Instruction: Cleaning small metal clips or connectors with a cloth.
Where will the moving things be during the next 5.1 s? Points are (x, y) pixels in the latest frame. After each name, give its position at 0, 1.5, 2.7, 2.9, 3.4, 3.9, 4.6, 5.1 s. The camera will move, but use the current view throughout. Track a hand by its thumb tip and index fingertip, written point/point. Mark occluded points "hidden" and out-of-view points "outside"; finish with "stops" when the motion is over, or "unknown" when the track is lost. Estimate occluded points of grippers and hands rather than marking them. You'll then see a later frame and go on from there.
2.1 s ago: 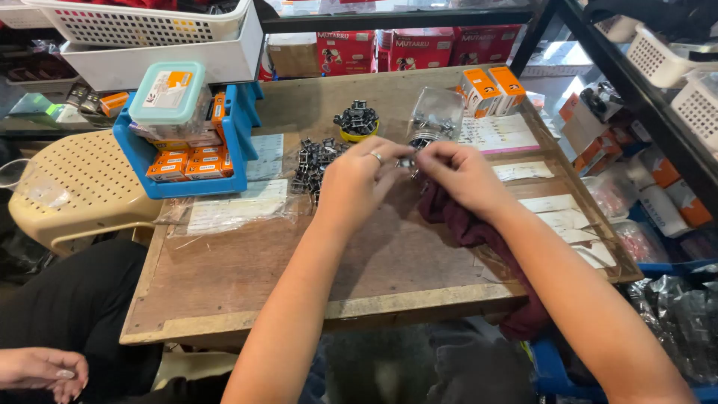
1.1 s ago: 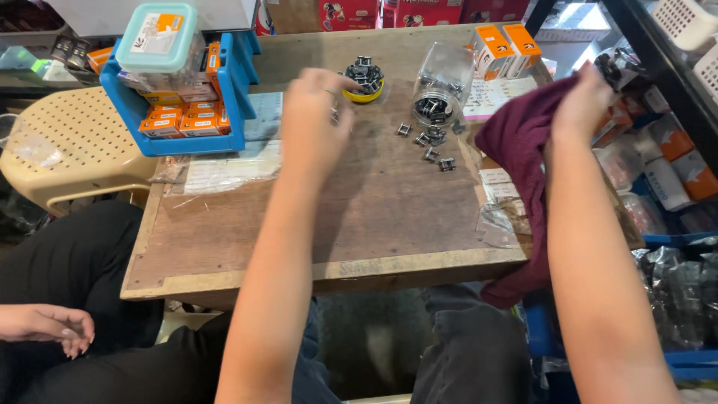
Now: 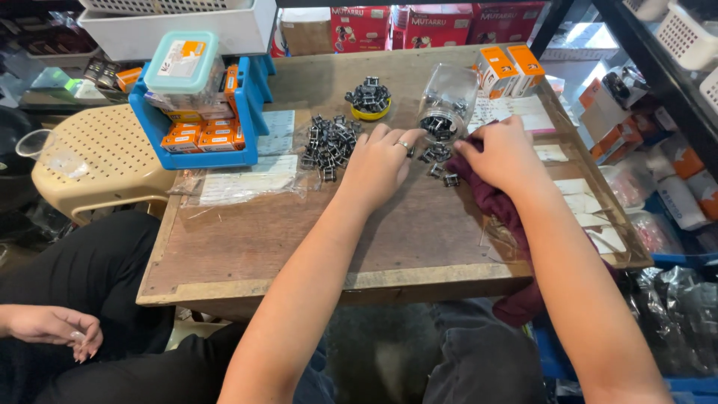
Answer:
maroon cloth: (496, 205) (456, 200) (459, 206) (456, 208) (466, 201) (475, 201) (459, 204) (439, 203)
left hand: (404, 161)/(420, 133) (385, 116)/(349, 103) (379, 126)/(382, 108) (396, 140)/(404, 124) (408, 139)/(405, 121) (414, 138)/(401, 111) (415, 148)/(415, 121) (378, 140)/(386, 123)
right hand: (456, 150)/(469, 138) (397, 132)/(384, 117) (404, 133)/(418, 124) (404, 134)/(415, 128) (413, 125)/(420, 120) (428, 125)/(413, 122) (427, 131)/(427, 145) (397, 133)/(394, 135)

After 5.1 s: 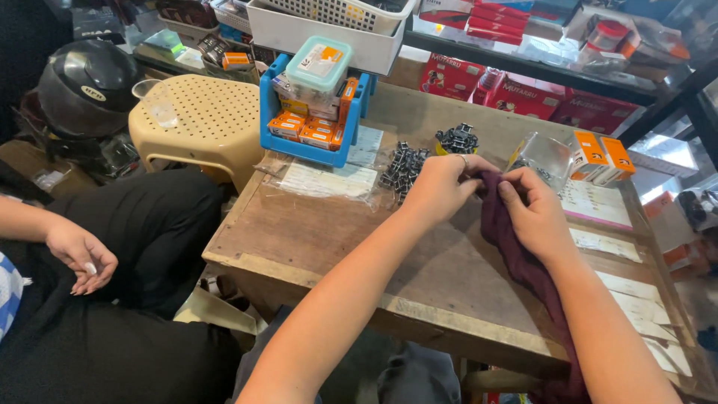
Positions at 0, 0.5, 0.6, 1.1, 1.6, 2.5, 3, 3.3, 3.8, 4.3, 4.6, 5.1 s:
maroon cloth: (521, 264) (526, 266) (526, 267) (525, 269) (530, 271) (543, 275) stops
left hand: (482, 186)/(497, 173) (496, 175)/(508, 175) (497, 182)/(505, 171) (500, 191)/(494, 165) (494, 193)/(494, 176) (503, 194)/(490, 161) (497, 188)/(488, 152) (496, 188)/(494, 157) (490, 188)/(487, 168) (496, 186)/(488, 151) stops
right hand: (500, 185)/(495, 186) (515, 182)/(506, 175) (513, 189)/(508, 175) (513, 192)/(503, 193) (509, 192)/(494, 194) (511, 195)/(506, 186) (508, 196)/(511, 175) (514, 194)/(509, 176) (508, 192)/(506, 178) (511, 191)/(515, 176) (515, 187)/(516, 173) (511, 192)/(513, 176)

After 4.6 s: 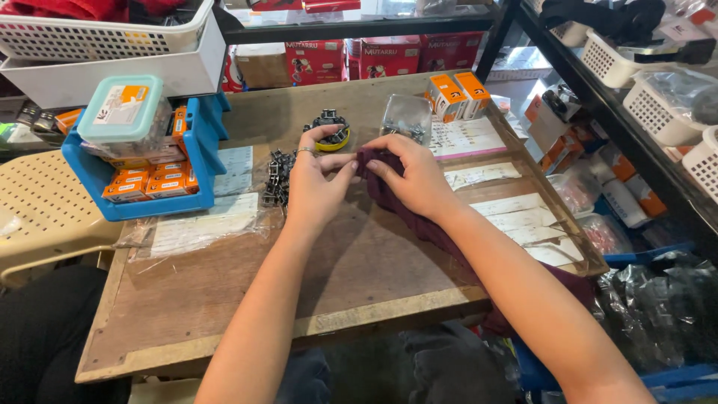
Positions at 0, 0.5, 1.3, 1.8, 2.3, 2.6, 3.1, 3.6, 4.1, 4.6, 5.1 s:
left hand: (353, 165)/(335, 131) (358, 166)/(336, 136) (363, 170)/(364, 159) (363, 169)/(363, 158) (359, 167)/(355, 159) (365, 163)/(373, 172) (363, 163)/(370, 184) (363, 168)/(358, 194) (357, 162)/(355, 179) (362, 165)/(354, 181) (363, 167)/(359, 172)
right hand: (368, 163)/(364, 148) (367, 169)/(363, 153) (371, 163)/(377, 159) (363, 174)/(373, 160) (367, 164)/(369, 162) (375, 164)/(371, 160) (372, 157)/(374, 168) (376, 154)/(380, 179) (370, 170)/(373, 176) (367, 160)/(374, 173) (376, 155)/(364, 156)

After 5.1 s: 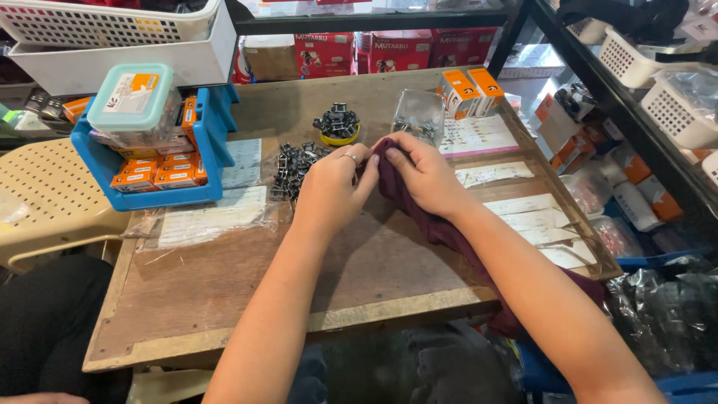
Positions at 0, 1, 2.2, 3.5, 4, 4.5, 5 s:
small metal chain link clip: hidden hidden hidden (386, 145) (381, 144) (368, 134) (361, 146)
left hand: (374, 161)/(368, 166) (373, 174)/(371, 146) (364, 159)/(365, 160) (383, 161)/(371, 133) (385, 158)/(378, 135) (366, 144)/(367, 138) (357, 151)/(361, 151)
right hand: (387, 149)/(375, 150) (381, 163)/(383, 152) (373, 166)/(381, 163) (400, 139)/(393, 144) (398, 141)/(388, 143) (388, 146)/(380, 136) (381, 150)/(369, 136)

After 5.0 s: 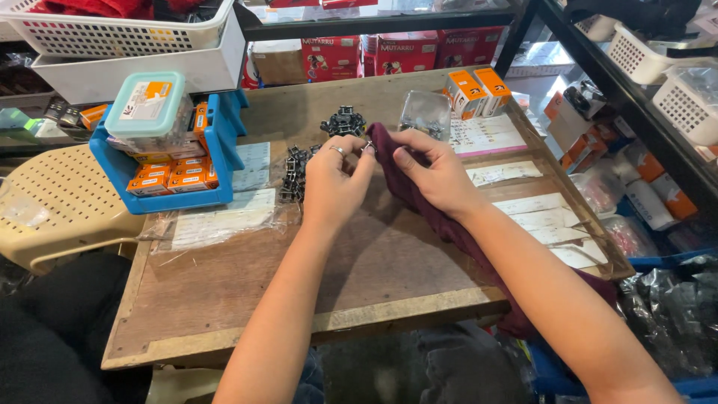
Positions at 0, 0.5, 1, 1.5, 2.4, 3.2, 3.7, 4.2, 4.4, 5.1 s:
small metal chain link clip: (368, 148) (375, 155) hidden hidden (387, 149) hidden hidden (385, 144) (386, 145) (392, 148)
left hand: (364, 153)/(368, 153) (373, 164)/(369, 166) (375, 158)/(376, 156) (374, 153)/(373, 154) (382, 158)/(380, 147) (386, 155)/(370, 159) (380, 152)/(370, 174) (383, 156)/(383, 145) (382, 160)/(382, 148) (383, 154)/(379, 144)
right hand: (388, 151)/(376, 138) (382, 166)/(381, 154) (382, 157)/(386, 157) (395, 147)/(399, 163) (392, 152)/(392, 146) (389, 163)/(389, 157) (386, 162)/(385, 163) (386, 161)/(386, 152) (388, 161)/(389, 150) (396, 154)/(394, 150)

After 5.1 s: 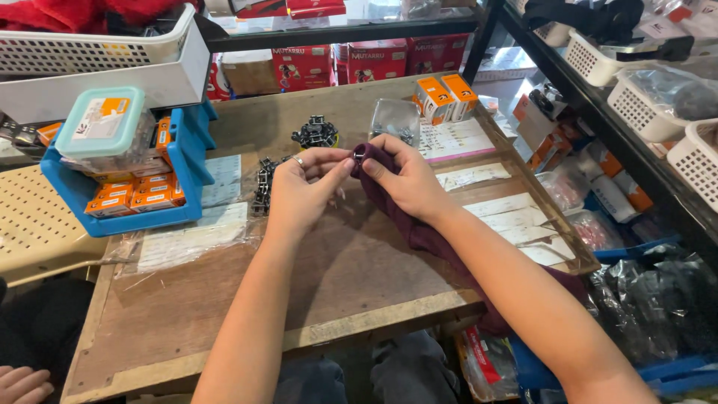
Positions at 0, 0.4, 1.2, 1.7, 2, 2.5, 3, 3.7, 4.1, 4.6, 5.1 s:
maroon cloth: (423, 235) (420, 235) (417, 235) (420, 235) (419, 232) (419, 233) (418, 225) (421, 207) (428, 199) stops
small metal chain link clip: (357, 158) (359, 157) (355, 157) (352, 157) (354, 147) (342, 155) hidden hidden hidden hidden hidden
left hand: (349, 164)/(345, 154) (354, 170)/(349, 155) (344, 162)/(330, 156) (337, 157)/(321, 141) (344, 159)/(339, 144) (338, 164)/(338, 155) (289, 146)/(293, 142) (260, 140)/(246, 137) (261, 141)/(236, 138) (263, 170)/(248, 152) (259, 180)/(246, 154)
right hand: (360, 164)/(359, 160) (356, 167)/(364, 154) (357, 167)/(353, 168) (359, 162)/(359, 150) (359, 158)/(360, 145) (353, 170)/(349, 159) (370, 151)/(367, 136) (415, 117)/(420, 99) (449, 105)/(463, 69) (447, 105)/(446, 84) (443, 107)/(443, 88)

